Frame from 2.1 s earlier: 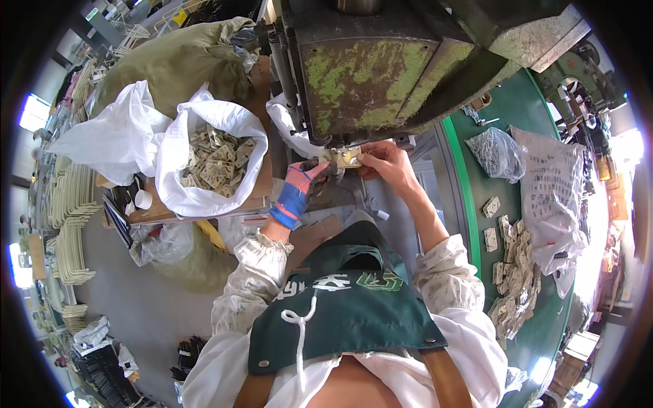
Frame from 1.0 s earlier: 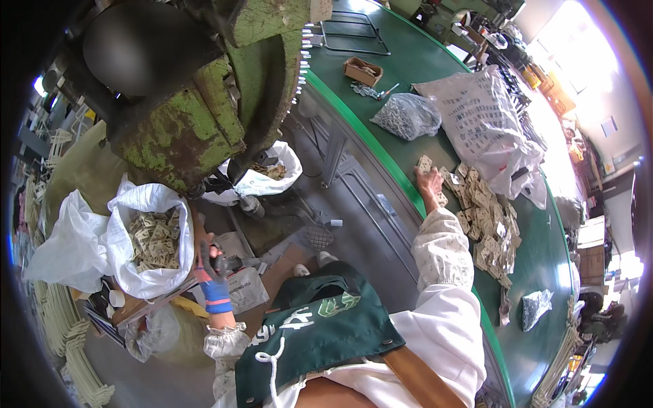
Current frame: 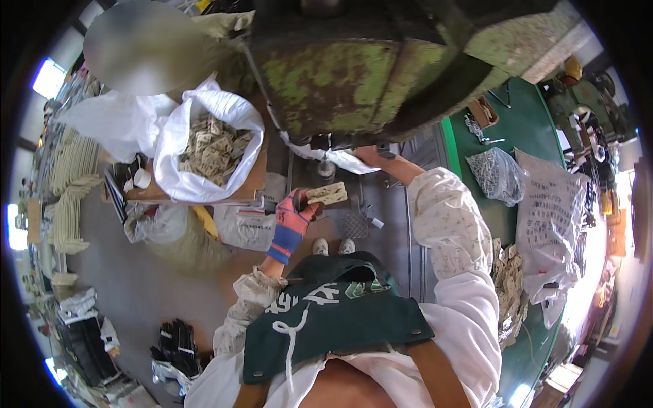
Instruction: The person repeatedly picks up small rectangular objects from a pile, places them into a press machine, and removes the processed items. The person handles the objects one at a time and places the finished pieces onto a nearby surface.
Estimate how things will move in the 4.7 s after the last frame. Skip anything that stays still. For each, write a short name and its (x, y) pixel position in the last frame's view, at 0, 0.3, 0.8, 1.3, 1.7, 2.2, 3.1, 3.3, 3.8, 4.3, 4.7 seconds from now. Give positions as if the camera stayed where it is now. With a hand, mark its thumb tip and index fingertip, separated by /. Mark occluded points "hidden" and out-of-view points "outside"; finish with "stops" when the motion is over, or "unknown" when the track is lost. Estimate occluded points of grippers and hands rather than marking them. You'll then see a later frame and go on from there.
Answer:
cream perforated metal plate: (326, 194) (309, 188) (287, 193) (301, 167) (325, 162) (334, 162) (332, 162) (331, 162) (316, 165) (324, 165) (326, 169)
left hand: (317, 203)/(312, 195) (300, 199)/(297, 195) (277, 199)/(279, 200) (291, 175)/(297, 174) (317, 169)/(313, 158) (316, 164)/(314, 171) (309, 164)/(311, 178) (312, 164)/(313, 178) (314, 165)/(318, 175) (317, 163)/(321, 168) (317, 168)/(316, 177)
right hand: (355, 155)/(351, 148) (360, 159)/(353, 149) (336, 171)/(329, 162) (347, 166)/(348, 158) (346, 150)/(346, 162) (356, 150)/(352, 147) (371, 147)/(367, 148) (371, 147)/(368, 148) (333, 162)/(334, 162) (344, 157)/(352, 152) (339, 165)/(338, 162)

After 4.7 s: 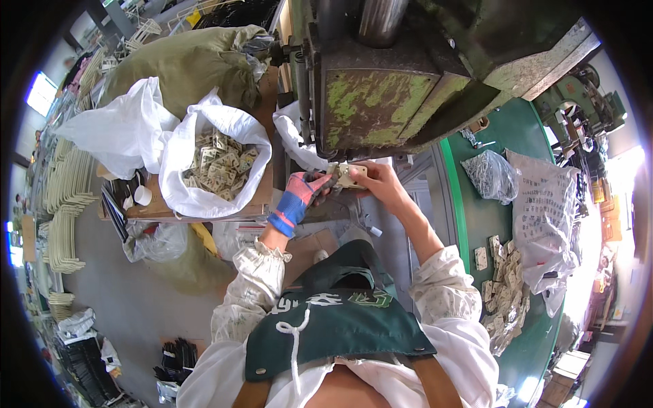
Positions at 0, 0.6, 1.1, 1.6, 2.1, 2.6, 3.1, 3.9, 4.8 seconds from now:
cream perforated metal plate: (349, 175) (350, 170) (316, 197) (316, 190) (302, 181) (302, 169) (327, 170) stops
left hand: (331, 175)/(329, 184) (329, 167)/(327, 177) (296, 201)/(297, 206) (299, 194)/(301, 204) (282, 191)/(289, 194) (281, 180)/(290, 181) (308, 174)/(311, 178) (308, 184)/(313, 183) (312, 178)/(314, 180)
right hand: (353, 172)/(350, 169) (370, 163)/(362, 165) (362, 152)/(362, 148) (359, 151)/(358, 151) (342, 174)/(342, 168) (340, 171)/(346, 171) (355, 183)/(352, 179) (356, 155)/(354, 147) (341, 168)/(344, 166)

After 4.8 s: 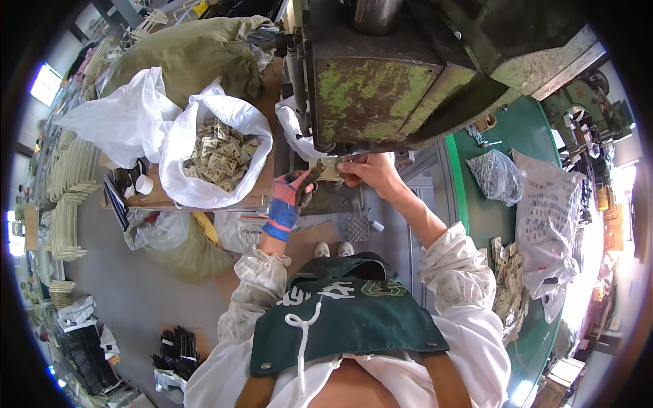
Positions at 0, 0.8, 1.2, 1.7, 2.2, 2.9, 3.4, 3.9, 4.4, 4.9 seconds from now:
cream perforated metal plate: (330, 168) (329, 168) (328, 169) (330, 165) (338, 163) (337, 165) (342, 164) stops
left hand: (311, 175)/(314, 176) (311, 174)/(314, 179) (315, 171)/(317, 176) (313, 167)/(315, 170) (321, 164)/(324, 167) (321, 167)/(322, 174) (319, 167)/(321, 168) (326, 164)/(332, 165) (328, 172)/(338, 171) (325, 170)/(324, 177)
right hand: (340, 165)/(344, 163) (344, 170)/(352, 171) (340, 172)/(351, 170) (340, 173)/(358, 170) (349, 165)/(355, 165) (355, 167)/(359, 168) (355, 165)/(361, 166) (364, 161)/(366, 153) (365, 160)/(366, 160) (361, 163)/(362, 160)

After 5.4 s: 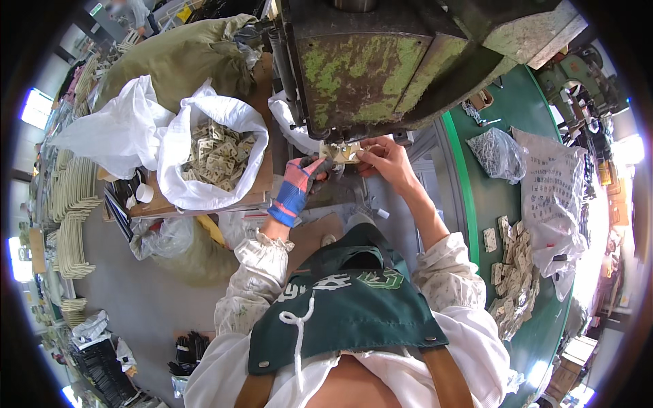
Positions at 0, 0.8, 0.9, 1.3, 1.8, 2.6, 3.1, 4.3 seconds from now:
cream perforated metal plate: (341, 152) (332, 179) (326, 199) (216, 175) hidden hidden hidden hidden
cream perforated metal plate: hidden hidden hidden hidden hidden (513, 214) (499, 188) (357, 210)
left hand: (323, 158)/(326, 168) (316, 193)/(314, 178) (309, 205)/(307, 187) (226, 184)/(206, 171) (334, 203)/(336, 192) (475, 247)/(485, 216) (448, 217)/(452, 193) (351, 205)/(349, 199)
right hand: (361, 152)/(360, 144) (355, 188)/(352, 173) (351, 193)/(345, 179) (389, 203)/(394, 187) (518, 248)/(527, 248) (505, 217)/(517, 218) (484, 186)/(494, 186) (357, 139)/(353, 136)

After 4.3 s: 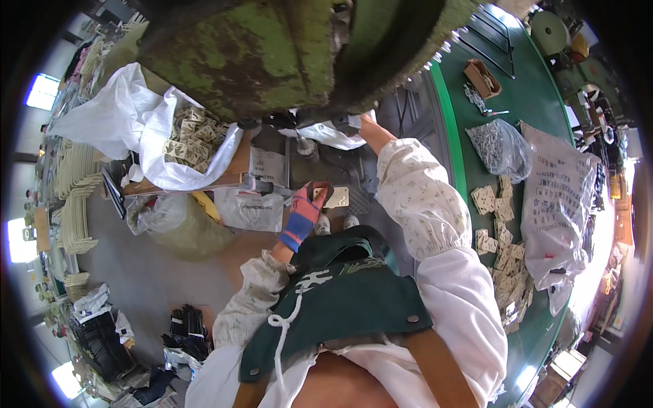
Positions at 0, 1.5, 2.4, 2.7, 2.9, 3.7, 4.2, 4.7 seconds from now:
cream perforated metal plate: (332, 197) (326, 178) (311, 178) (298, 174) (301, 175) (317, 138) (314, 140) (308, 143)
left hand: (325, 191)/(324, 185) (321, 185)/(321, 171) (305, 186)/(304, 174) (292, 183)/(289, 173) (295, 184)/(292, 173) (301, 142)/(297, 148) (293, 138)/(307, 151) (288, 138)/(298, 149)
right hand: (341, 122)/(337, 119) (345, 135)/(342, 127) (317, 140)/(317, 137) (312, 136)/(312, 134) (308, 137)/(309, 135) (327, 137)/(331, 147) (344, 124)/(340, 118) (354, 122)/(352, 121)

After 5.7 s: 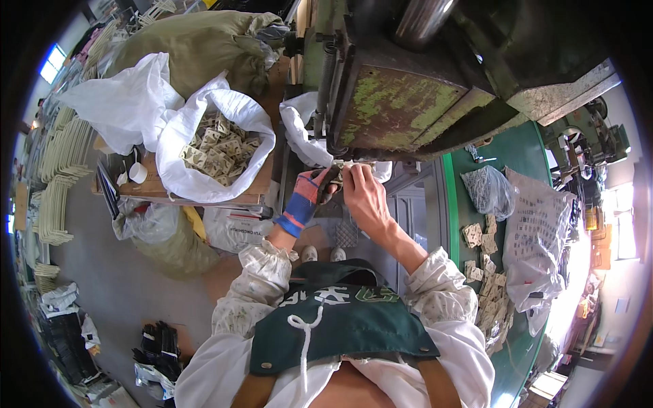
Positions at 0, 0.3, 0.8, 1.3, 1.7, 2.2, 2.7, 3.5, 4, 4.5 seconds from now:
right hand: (350, 187)/(346, 166) (354, 184)/(351, 166) (363, 181)/(364, 170) (350, 169)/(353, 168) (356, 170)/(361, 169) (349, 171)/(356, 168) (345, 168)/(351, 168) (349, 168)/(359, 169) (369, 172)/(364, 173) (379, 169)/(372, 172)

